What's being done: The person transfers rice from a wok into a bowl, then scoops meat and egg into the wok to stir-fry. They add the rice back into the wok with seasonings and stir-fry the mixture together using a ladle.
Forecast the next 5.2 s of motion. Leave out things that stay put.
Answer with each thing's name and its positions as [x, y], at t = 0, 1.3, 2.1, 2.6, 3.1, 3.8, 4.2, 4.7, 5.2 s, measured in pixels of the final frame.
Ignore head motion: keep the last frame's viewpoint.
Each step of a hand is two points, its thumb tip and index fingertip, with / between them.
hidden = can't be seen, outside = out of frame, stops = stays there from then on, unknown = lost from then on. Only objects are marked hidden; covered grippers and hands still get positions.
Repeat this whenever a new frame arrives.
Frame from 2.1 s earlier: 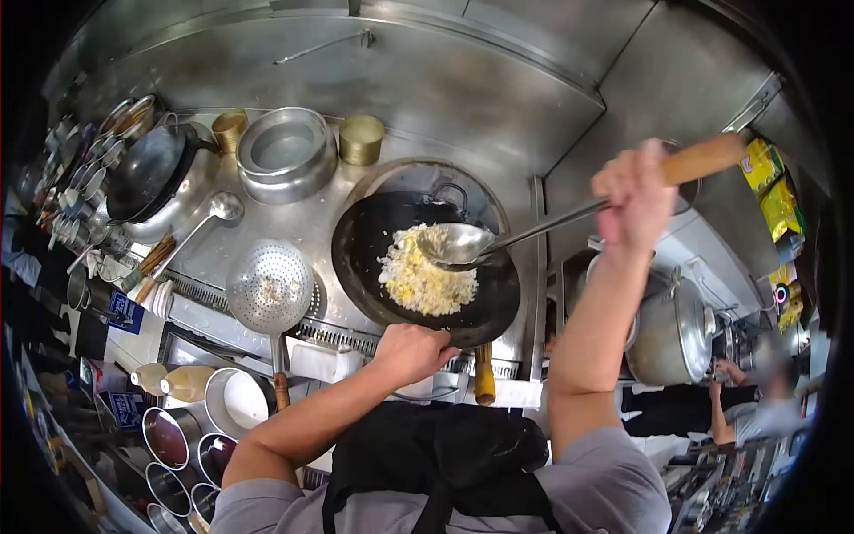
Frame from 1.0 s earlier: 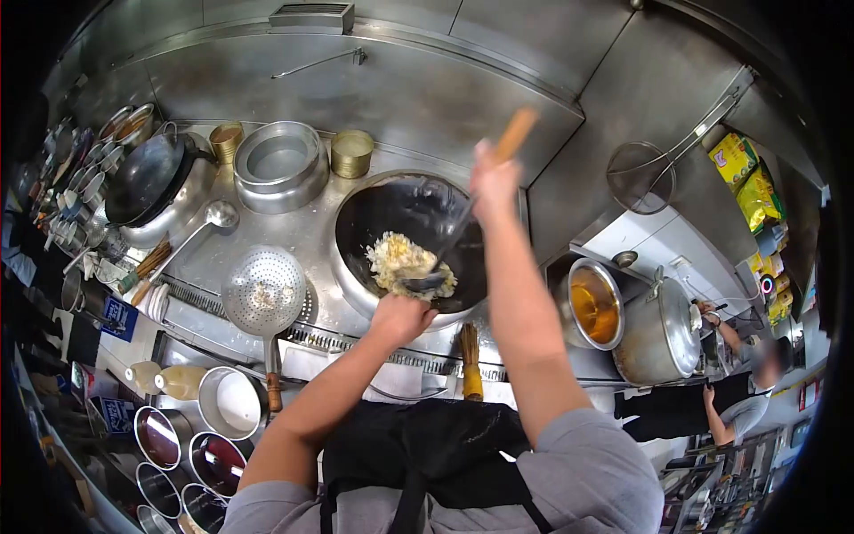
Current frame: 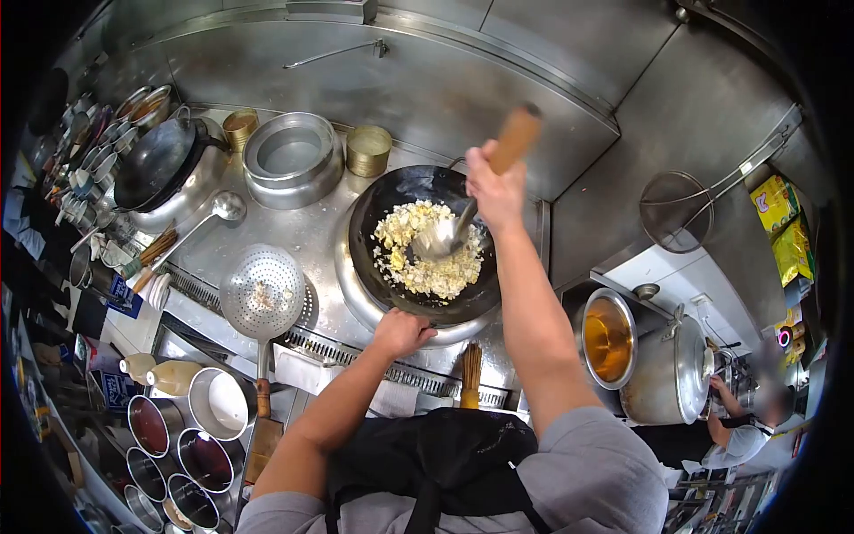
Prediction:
black wok: [427, 244] [429, 247] [429, 246] [427, 252] [421, 280] [407, 299] [417, 273] [428, 246] [432, 245]
steel ladle with wooden handle: [475, 204] [464, 229] [493, 197] [470, 239] [510, 250] [509, 213] [486, 236] [481, 220] [470, 206]
left hand: [435, 330]/[419, 329] [432, 330]/[416, 328] [432, 329]/[418, 324] [429, 329]/[415, 326] [435, 353]/[420, 350] [401, 401]/[387, 397] [414, 371]/[400, 370] [425, 324]/[411, 324] [429, 327]/[413, 326]
right hand: [464, 149]/[475, 173] [462, 183]/[469, 200] [502, 144]/[504, 162] [466, 188]/[478, 209] [553, 163]/[553, 188] [544, 131]/[540, 158] [505, 168]/[507, 183] [493, 165]/[499, 182] [468, 164]/[474, 186]

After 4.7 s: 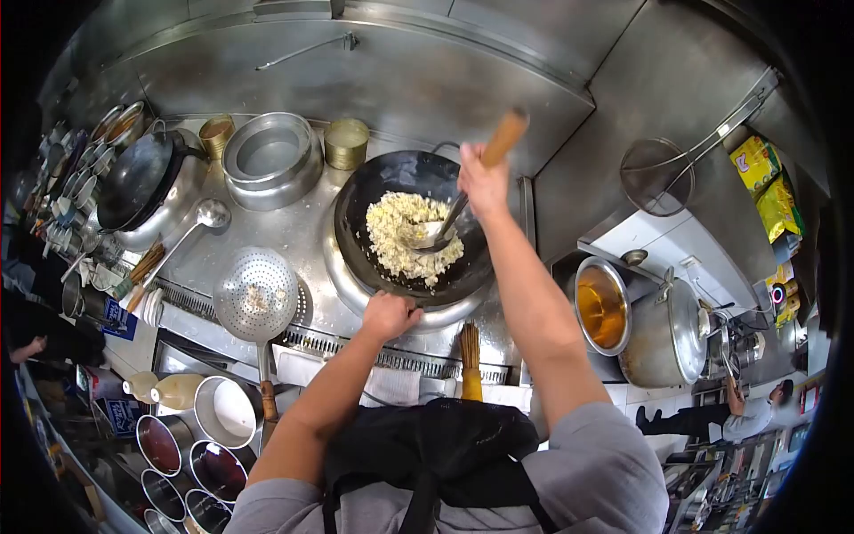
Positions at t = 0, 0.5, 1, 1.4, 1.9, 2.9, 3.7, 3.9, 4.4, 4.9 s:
black wok: [415, 230] [419, 228] [423, 230] [419, 229] [424, 229] [421, 233] [396, 303] [401, 262] [394, 258] [397, 254]
steel ladle with wooden handle: [466, 198] [453, 185] [447, 213] [491, 215] [512, 196] [449, 192] [515, 201] [466, 237] [452, 229] [459, 223]
left hand: [420, 307]/[406, 308] [424, 309]/[408, 310] [423, 310]/[409, 311] [423, 311]/[408, 311] [422, 310]/[407, 310] [421, 310]/[406, 311] [415, 396]/[399, 394] [426, 337]/[409, 339] [421, 344]/[406, 343] [408, 356]/[396, 353]
right hand: [472, 143]/[480, 159] [448, 144]/[456, 165] [420, 182]/[441, 199] [480, 153]/[481, 174] [539, 141]/[537, 153] [458, 144]/[465, 167] [567, 110]/[559, 143] [505, 142]/[506, 166] [472, 151]/[481, 168] [478, 160]/[482, 182]

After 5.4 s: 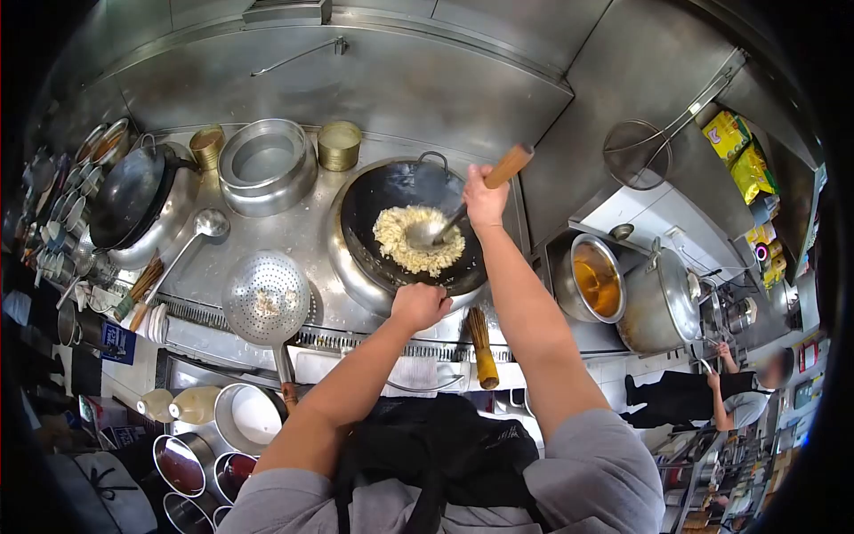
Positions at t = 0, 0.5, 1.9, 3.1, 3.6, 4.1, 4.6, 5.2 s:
black wok: [414, 228] [431, 219] stops
steel ladle with wooden handle: [466, 207] [475, 189] [473, 179] [459, 191] [483, 191] [487, 195] [492, 182] [471, 198]
right hand: [472, 153]/[480, 165] [452, 166]/[462, 179] [474, 136]/[475, 150] [462, 163]/[468, 181] [469, 143]/[474, 161] [494, 150]/[493, 159] [490, 140]/[492, 155] [456, 161]/[468, 181]

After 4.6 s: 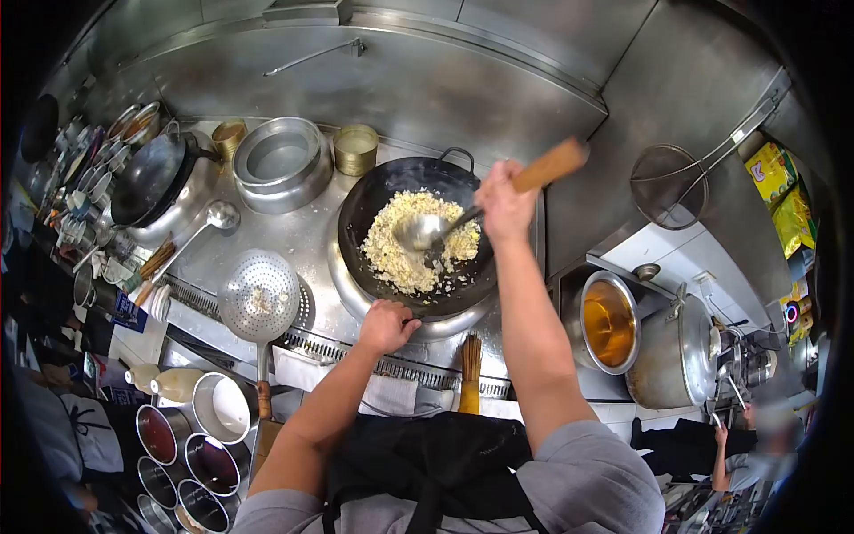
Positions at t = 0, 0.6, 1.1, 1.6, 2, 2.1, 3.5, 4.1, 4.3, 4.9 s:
black wok: [420, 239] [419, 239] [422, 244] [419, 241] [425, 239] [426, 241] [416, 241] [407, 249] [389, 280] [387, 295]
steel ladle with wooden handle: [482, 207] [448, 226] [453, 234] [476, 234] [509, 214] [522, 208] [456, 200] [447, 248] [491, 242] [498, 229]
left hand: [417, 319]/[406, 318] [417, 321]/[406, 320] [417, 322]/[407, 320] [417, 323]/[407, 321] [417, 324]/[406, 321] [417, 322]/[406, 320] [419, 323]/[408, 322] [411, 322]/[401, 321] [411, 361]/[394, 356] [407, 378]/[390, 375]
right hand: [483, 158]/[485, 176] [432, 182]/[448, 206] [440, 202]/[452, 222] [488, 192]/[495, 209] [536, 156]/[534, 170] [543, 160]/[540, 174] [459, 144]/[465, 161] [440, 186]/[447, 201] [521, 154]/[525, 182] [534, 119]/[532, 144]

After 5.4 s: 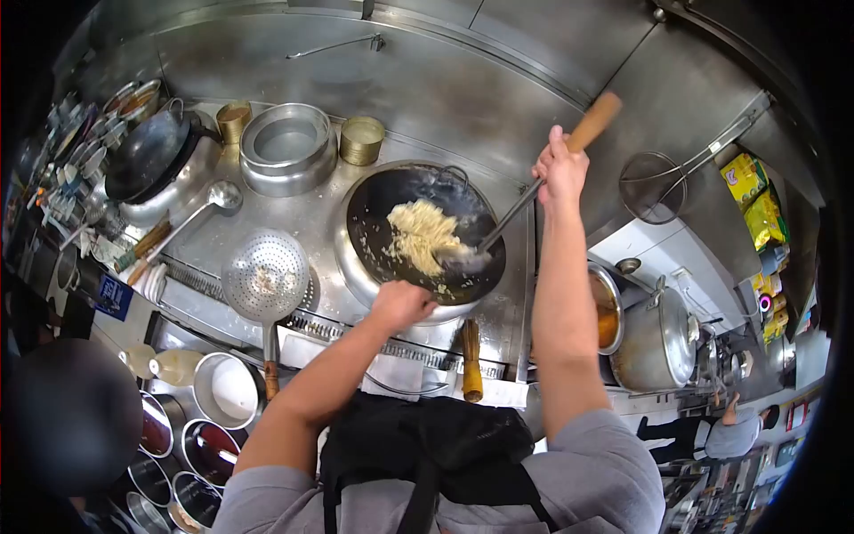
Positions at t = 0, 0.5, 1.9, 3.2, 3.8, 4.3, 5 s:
black wok: [426, 236] [436, 223] [439, 224] [437, 223] [432, 265] [420, 272] [429, 232]
steel ladle with wooden handle: [524, 199] [471, 196] [515, 210] [489, 180] [503, 196] [531, 183] [503, 209]
left hand: [435, 303]/[420, 304] [439, 298]/[424, 298] [439, 296]/[425, 298] [436, 296]/[424, 297] [446, 355]/[427, 354] [428, 377]/[415, 371] [436, 303]/[424, 301]
right hand: [548, 126]/[547, 143] [469, 152]/[477, 169] [533, 155]/[531, 165] [494, 125]/[497, 142] [516, 144]/[519, 159] [554, 122]/[558, 138] [521, 151]/[527, 169]

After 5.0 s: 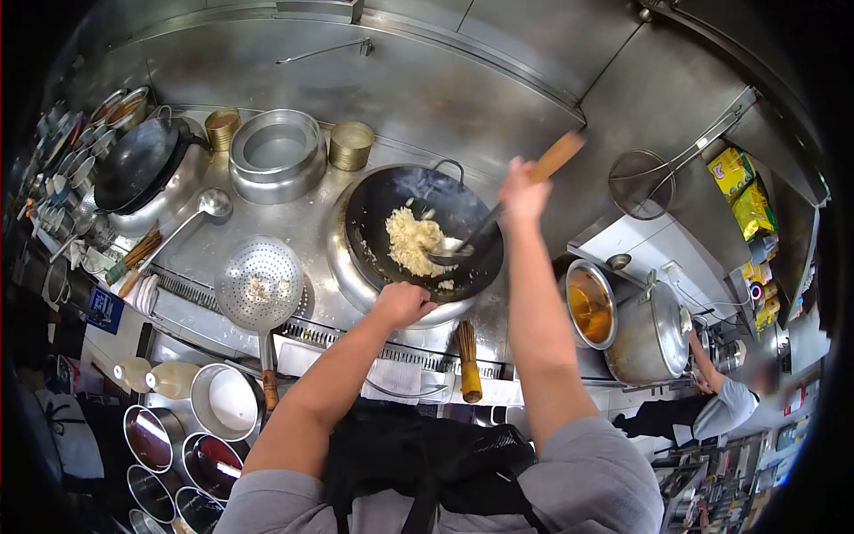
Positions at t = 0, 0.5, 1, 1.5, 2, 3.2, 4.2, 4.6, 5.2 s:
black wok: [424, 235] [429, 219] [445, 214] [493, 211] [490, 210] [430, 218] [419, 254] [435, 231] [554, 243]
steel ladle with wooden handle: [499, 210] [463, 203] [455, 210] [516, 210] [516, 190] [478, 215] [500, 202] [458, 264] [577, 297]
left hand: [434, 305]/[422, 304] [432, 303]/[418, 303] [432, 301]/[420, 302] [434, 298]/[424, 300] [432, 298]/[421, 300] [429, 300]/[418, 303] [419, 353]/[407, 350] [430, 302]/[419, 303] [391, 385]/[395, 376]
right hand: [515, 152]/[521, 170] [456, 154]/[464, 173] [454, 177]/[458, 194] [528, 161]/[522, 169] [528, 142]/[528, 154] [458, 171]/[473, 191] [515, 148]/[523, 164] [464, 292]/[466, 284] [581, 310]/[570, 316]

